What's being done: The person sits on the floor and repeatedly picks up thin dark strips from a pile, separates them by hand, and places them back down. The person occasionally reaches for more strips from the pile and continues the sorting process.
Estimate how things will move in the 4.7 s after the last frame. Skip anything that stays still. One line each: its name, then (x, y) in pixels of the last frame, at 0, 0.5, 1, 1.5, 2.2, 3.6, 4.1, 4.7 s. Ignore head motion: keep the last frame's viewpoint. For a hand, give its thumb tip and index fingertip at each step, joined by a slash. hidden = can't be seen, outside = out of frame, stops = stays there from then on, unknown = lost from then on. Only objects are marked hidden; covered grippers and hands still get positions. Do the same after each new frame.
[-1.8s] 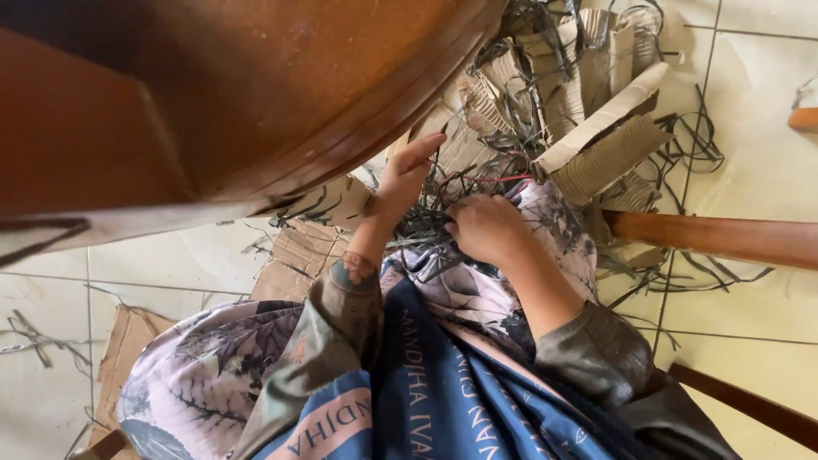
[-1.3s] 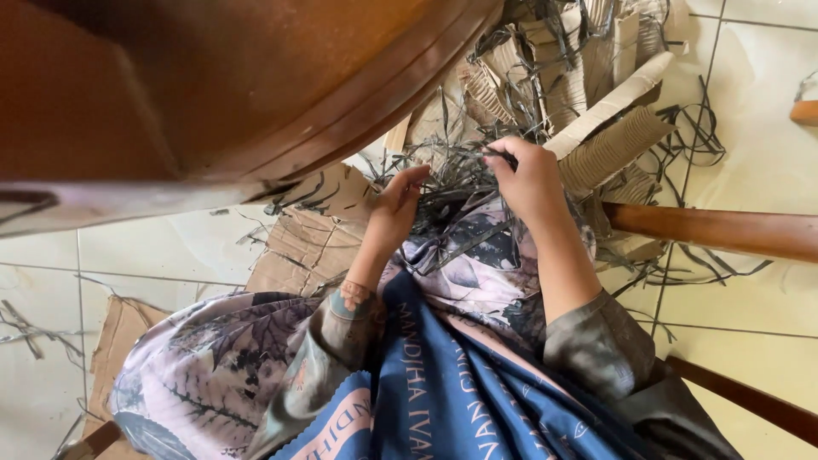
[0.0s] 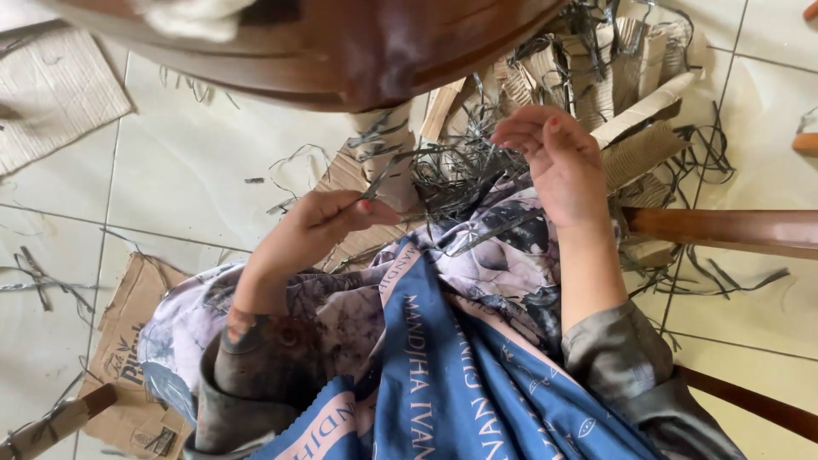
thin dark plastic strip: hidden hidden hidden hidden (545, 159) (405, 234) (391, 135) (397, 151)
thin dark plastic strip: (409, 156) (333, 230) (451, 262) stops
left hand: (369, 200)/(393, 212) (317, 211)/(345, 228) (391, 246)/(402, 226) (429, 240)/(445, 218) (485, 188)/(465, 184) (358, 240)/(380, 231) (315, 172)/(290, 221) (361, 166)/(366, 152)
right hand: (554, 121)/(518, 112) (433, 206)/(431, 210) (548, 120)/(565, 107) (493, 174)/(477, 165) (582, 131)/(564, 129) (450, 239)/(439, 238) (471, 103)/(471, 96) (419, 148)/(424, 167)

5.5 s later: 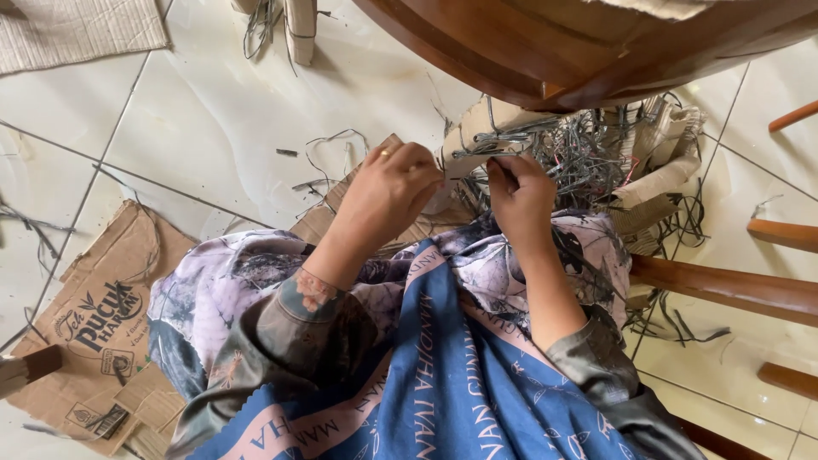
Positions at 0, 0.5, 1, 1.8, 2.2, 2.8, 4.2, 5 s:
thin dark plastic strip: (470, 153) (478, 156) (490, 182) (463, 184) (457, 189) (446, 188) (458, 160) (458, 170)
left hand: (433, 184)/(433, 181) (469, 193)/(467, 189) (464, 193)/(483, 182) (449, 190)/(461, 190) (445, 190)/(452, 198) (422, 164)/(429, 180) (437, 126)/(447, 150) (441, 137)/(452, 155)
right hand: (491, 164)/(488, 162) (494, 155)/(499, 156) (481, 177)/(471, 173) (461, 181)/(465, 177) (470, 194)/(466, 185) (480, 196)/(460, 187) (478, 177)/(467, 165) (463, 185)/(460, 184)

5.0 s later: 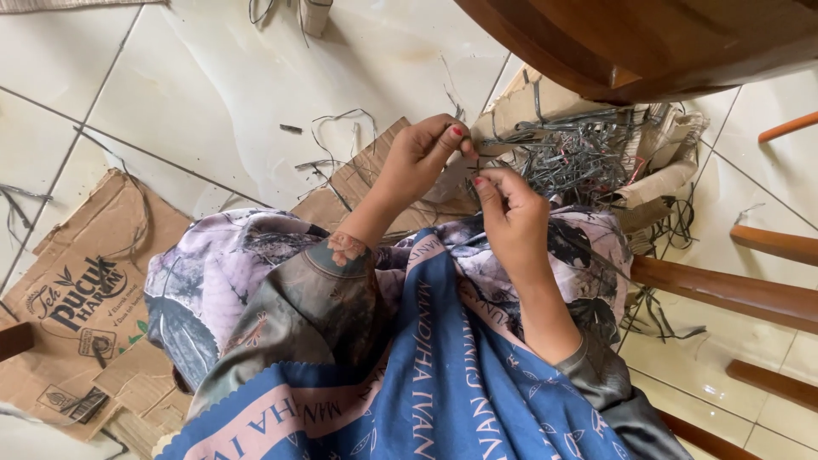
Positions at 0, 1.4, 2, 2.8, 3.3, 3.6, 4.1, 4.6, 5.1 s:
thin dark plastic strip: (607, 262) (607, 262) (607, 262) (607, 262) (607, 262) (607, 262) (504, 232) (546, 247) (558, 181)
left hand: (461, 129)/(469, 148) (467, 153)/(478, 109) (454, 164)/(455, 85) (466, 164)/(433, 126) (442, 142)/(429, 125) (455, 132)/(440, 118) (424, 183)/(448, 192) (445, 216)/(457, 222) (432, 171)/(453, 161)
right hand: (476, 180)/(473, 178) (470, 163)/(466, 166) (475, 164)/(467, 156) (471, 168)/(469, 170) (480, 175)/(485, 176) (541, 173)/(539, 177) (527, 218)/(520, 214) (553, 242)/(553, 223) (609, 179)/(612, 174)

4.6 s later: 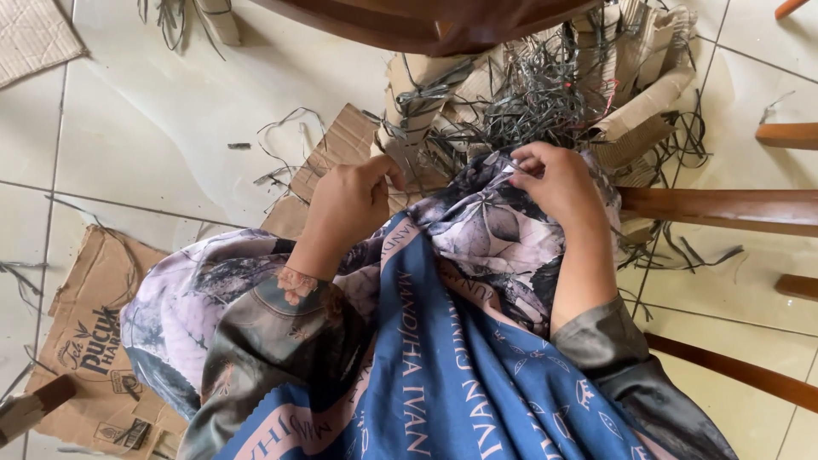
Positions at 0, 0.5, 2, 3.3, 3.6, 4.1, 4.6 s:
thin dark plastic strip: (479, 192) (446, 116) (390, 131) (390, 182) (382, 180) (375, 178) (381, 164)
left hand: (378, 183)/(393, 186) (337, 139)/(354, 123) (378, 136)/(383, 115) (407, 163)/(406, 160) (407, 165)/(406, 159) (401, 181)/(397, 175) (400, 184)/(400, 182)
right hand: (514, 183)/(512, 162) (549, 97)/(550, 91) (426, 121)/(440, 141) (410, 184)/(408, 184) (372, 202)/(376, 207) (386, 165)/(394, 164) (399, 163)/(405, 164)

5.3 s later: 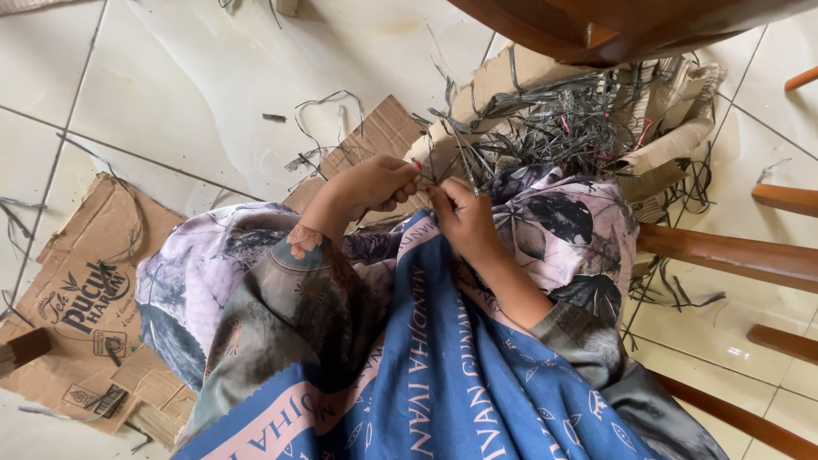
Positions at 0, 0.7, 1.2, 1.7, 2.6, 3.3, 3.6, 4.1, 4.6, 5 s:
thin dark plastic strip: (427, 174) (419, 150) (411, 144) (447, 155) (441, 169) (441, 158) (440, 154) (440, 153) (439, 159) (433, 153)
left hand: (413, 166)/(419, 186) (369, 94)/(383, 115) (366, 58)/(367, 99) (443, 149)/(439, 158) (447, 163)/(443, 151) (441, 163)/(440, 149) (440, 165)/(441, 152) (434, 162)/(436, 149) (439, 169)/(435, 161) (424, 150)/(422, 148)
right hand: (424, 188)/(432, 210) (411, 190)/(429, 201) (452, 168)/(460, 168) (436, 184)/(462, 200) (405, 197)/(420, 214) (445, 158)/(449, 158) (449, 152)/(450, 148) (447, 166)/(439, 155) (441, 167)/(444, 164) (433, 173)/(443, 180)

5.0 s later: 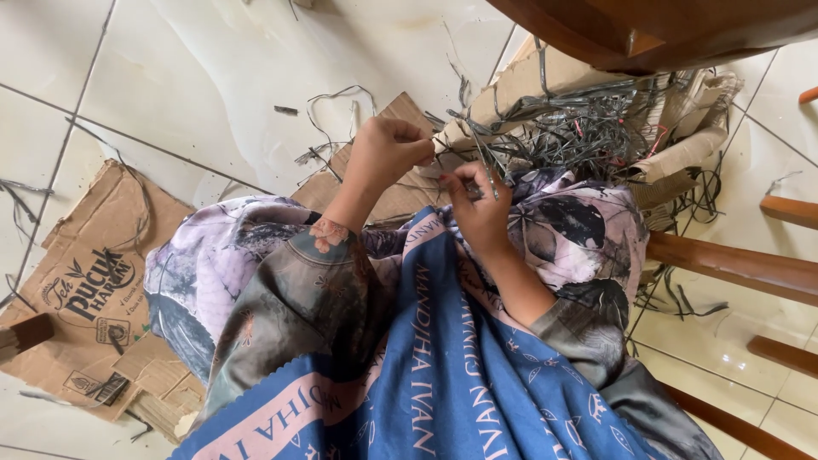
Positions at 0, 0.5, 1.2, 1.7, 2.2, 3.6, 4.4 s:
round wooden table: (652, 29) (652, 29) (652, 29) (652, 29) outside outside outside
thin dark plastic strip: (441, 153) (445, 157) (447, 150) (429, 138) (429, 138) hidden hidden
left hand: (430, 150)/(429, 148) (431, 146)/(430, 142) (431, 126)/(434, 119) (411, 117)/(424, 95) outside outside (462, 54)/(456, 35)
right hand: (439, 174)/(448, 180) (423, 191)/(436, 197) (463, 173)/(477, 177) (438, 178)/(452, 174) (410, 146)/(415, 166) (417, 134)/(440, 114) (532, 165)/(540, 132)

